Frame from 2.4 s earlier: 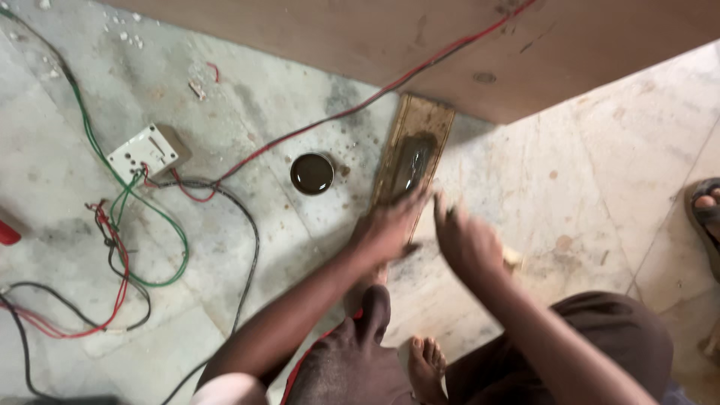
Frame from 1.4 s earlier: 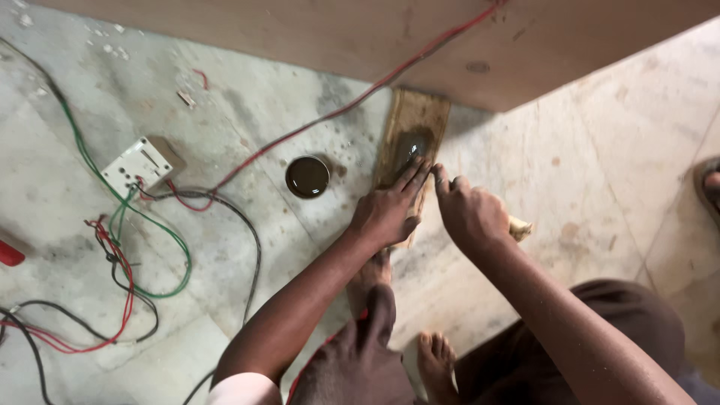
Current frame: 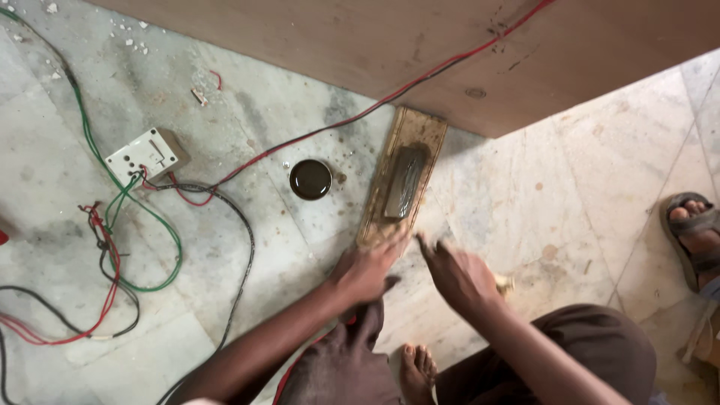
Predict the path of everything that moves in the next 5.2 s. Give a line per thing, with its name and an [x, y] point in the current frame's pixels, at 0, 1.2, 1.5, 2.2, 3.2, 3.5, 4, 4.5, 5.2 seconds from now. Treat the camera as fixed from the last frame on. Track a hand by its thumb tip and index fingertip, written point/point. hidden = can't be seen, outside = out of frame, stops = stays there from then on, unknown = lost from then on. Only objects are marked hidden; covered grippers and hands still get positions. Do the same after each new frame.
metal chisel with pale wrapped handle: [457, 256] [355, 186] [336, 174] [427, 223] [448, 219] [449, 222] [456, 209] [458, 203] [454, 223]
left hand: [391, 266]/[417, 223] [305, 211]/[263, 169] [311, 201]/[276, 168] [327, 227]/[306, 209] [404, 243]/[407, 205] [400, 244]/[407, 205] [410, 246]/[410, 191] [412, 237]/[404, 181] [417, 243]/[414, 176]
right hand: [444, 261]/[420, 229] [328, 194]/[323, 187] [317, 190]/[316, 185] [425, 219]/[419, 214] [430, 217]/[423, 200] [422, 207]/[428, 210] [424, 191]/[441, 203] [424, 191]/[441, 201] [426, 208]/[441, 212]

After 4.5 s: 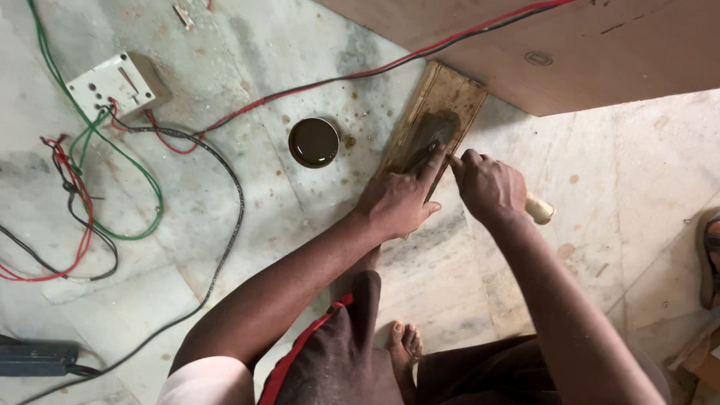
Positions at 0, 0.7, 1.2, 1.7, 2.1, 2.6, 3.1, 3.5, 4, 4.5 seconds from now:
metal chisel with pale wrapped handle: [491, 182] [485, 206] [496, 180] [505, 175] [479, 229] [481, 206] [479, 207] [497, 178] [495, 196] [487, 216]
left hand: [432, 214]/[432, 148] [440, 226]/[454, 149] [434, 204]/[435, 147] [452, 184]/[457, 119] [402, 176]/[400, 158] [428, 227]/[442, 186] [423, 233]/[431, 178] [439, 210]/[448, 143] [429, 220]/[444, 157] [424, 232]/[445, 173]
right hand: [452, 162]/[469, 175] [451, 182]/[466, 188] [459, 158]/[475, 172] [466, 147]/[482, 162] [485, 176]/[467, 204] [449, 182]/[455, 185] [441, 183]/[458, 195] [456, 150]/[472, 167] [452, 169]/[472, 180] [443, 189]/[462, 198]

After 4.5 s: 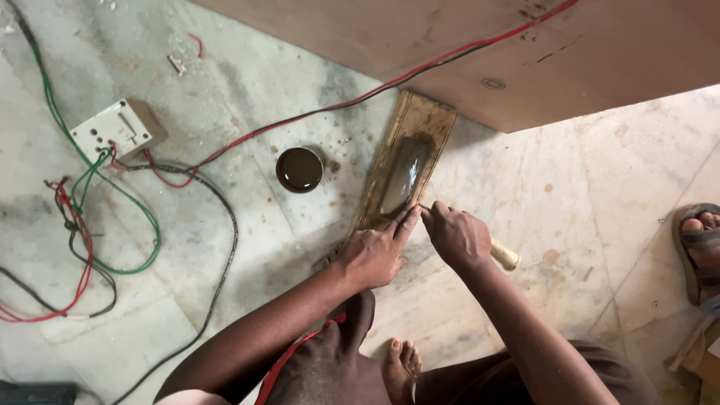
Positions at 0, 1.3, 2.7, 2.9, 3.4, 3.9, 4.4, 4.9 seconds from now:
metal chisel with pale wrapped handle: [462, 233] [476, 203] [472, 225] [469, 217] [479, 202] [476, 220] [466, 246] [462, 256]
left hand: [405, 253]/[417, 196] [412, 233]/[418, 173] [418, 255]/[422, 186] [412, 245]/[416, 183] [424, 231]/[420, 168] [420, 251]/[425, 182] [421, 274]/[416, 213] [400, 294]/[409, 239]
right hand: [421, 211]/[440, 217] [435, 185]/[452, 192] [429, 202]/[449, 208] [429, 194]/[446, 203] [436, 177]/[451, 186] [434, 198]/[449, 203] [423, 222]/[442, 229] [420, 238]/[434, 237]

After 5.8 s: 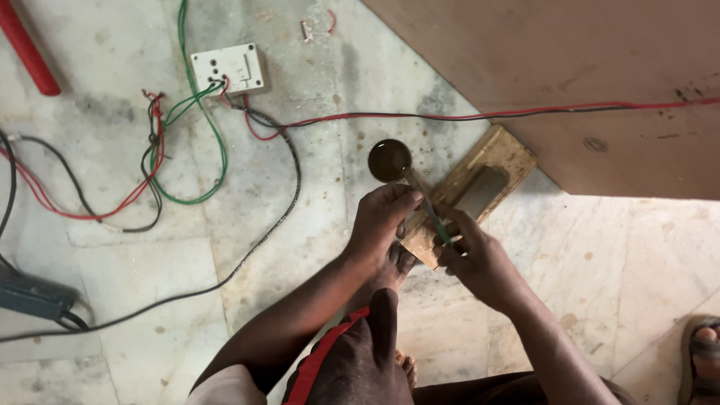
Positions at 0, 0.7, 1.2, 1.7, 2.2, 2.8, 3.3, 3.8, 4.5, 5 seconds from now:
metal chisel with pale wrapped handle: [447, 237] [443, 183] [505, 248] [520, 268] [516, 273] [542, 265] [540, 274] [532, 294] [534, 294] [532, 283]
left hand: [417, 197]/[419, 202] [391, 189]/[377, 139] [389, 188]/[371, 148] [459, 251]/[458, 235] [465, 270]/[486, 243] [477, 263]/[506, 217] [467, 266]/[491, 227] [475, 273]/[519, 240] [479, 288]/[516, 240] [469, 264]/[504, 229]
right hand: [434, 248]/[437, 207] [425, 202]/[411, 177] [506, 259]/[505, 235] [511, 271]/[520, 257] [514, 275]/[513, 249] [532, 265]/[519, 225] [527, 269]/[519, 229] [516, 276]/[511, 241] [515, 285]/[512, 246] [519, 272]/[516, 236]

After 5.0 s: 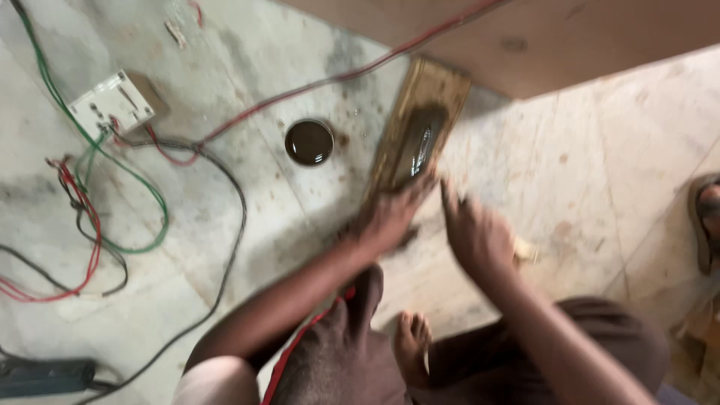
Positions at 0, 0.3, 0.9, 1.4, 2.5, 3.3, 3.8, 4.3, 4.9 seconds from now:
metal chisel with pale wrapped handle: [478, 216] [477, 232] [487, 190] [474, 240] [476, 218] [459, 205] [459, 205] [476, 182] [473, 215]
left hand: [417, 219]/[435, 173] [415, 230]/[434, 187] [421, 197]/[441, 152] [413, 219]/[441, 184] [408, 220]/[433, 175] [408, 217]/[423, 183] [408, 222]/[421, 185] [411, 209]/[423, 162] [412, 234]/[418, 176]
right hand: [462, 210]/[448, 176] [462, 219]/[447, 184] [476, 196]/[459, 160] [457, 223]/[443, 190] [460, 216]/[446, 182] [450, 200]/[443, 202] [431, 185]/[435, 187] [438, 155]/[450, 169] [429, 195]/[442, 199]

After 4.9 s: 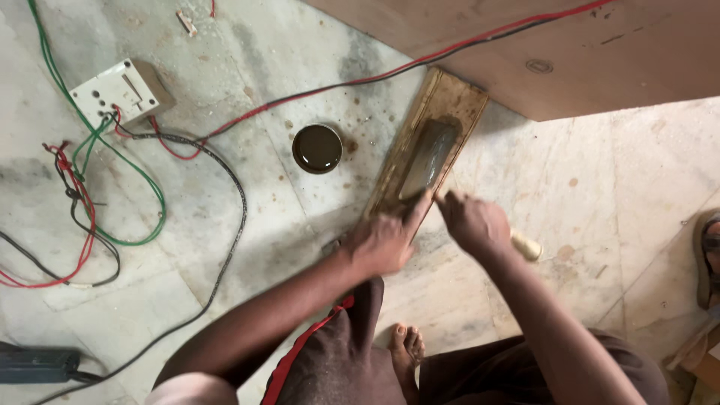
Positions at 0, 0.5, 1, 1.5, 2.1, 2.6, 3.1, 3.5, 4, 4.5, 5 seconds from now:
metal chisel with pale wrapped handle: [480, 222] [487, 212] [498, 180] [499, 186] [490, 197] [505, 177] [428, 181] [362, 144] [389, 165] [387, 178] [375, 178]
left hand: [415, 237]/[427, 178] [425, 228]/[440, 162] [427, 200]/[433, 138] [439, 200]/[444, 134] [420, 213]/[432, 151] [442, 185]/[456, 125] [305, 176]/[261, 124] [303, 184]/[260, 127] [293, 165]/[286, 150] [303, 166]/[295, 145] [315, 163]/[314, 154]
right hand: [435, 197]/[449, 202] [442, 187]/[453, 192] [452, 152]/[466, 162] [454, 150]/[466, 160] [445, 163]/[457, 176] [466, 140]/[473, 145] [383, 167]/[385, 143] [321, 152]/[320, 145] [351, 166]/[346, 152] [361, 177]/[354, 157] [358, 179]/[350, 160]

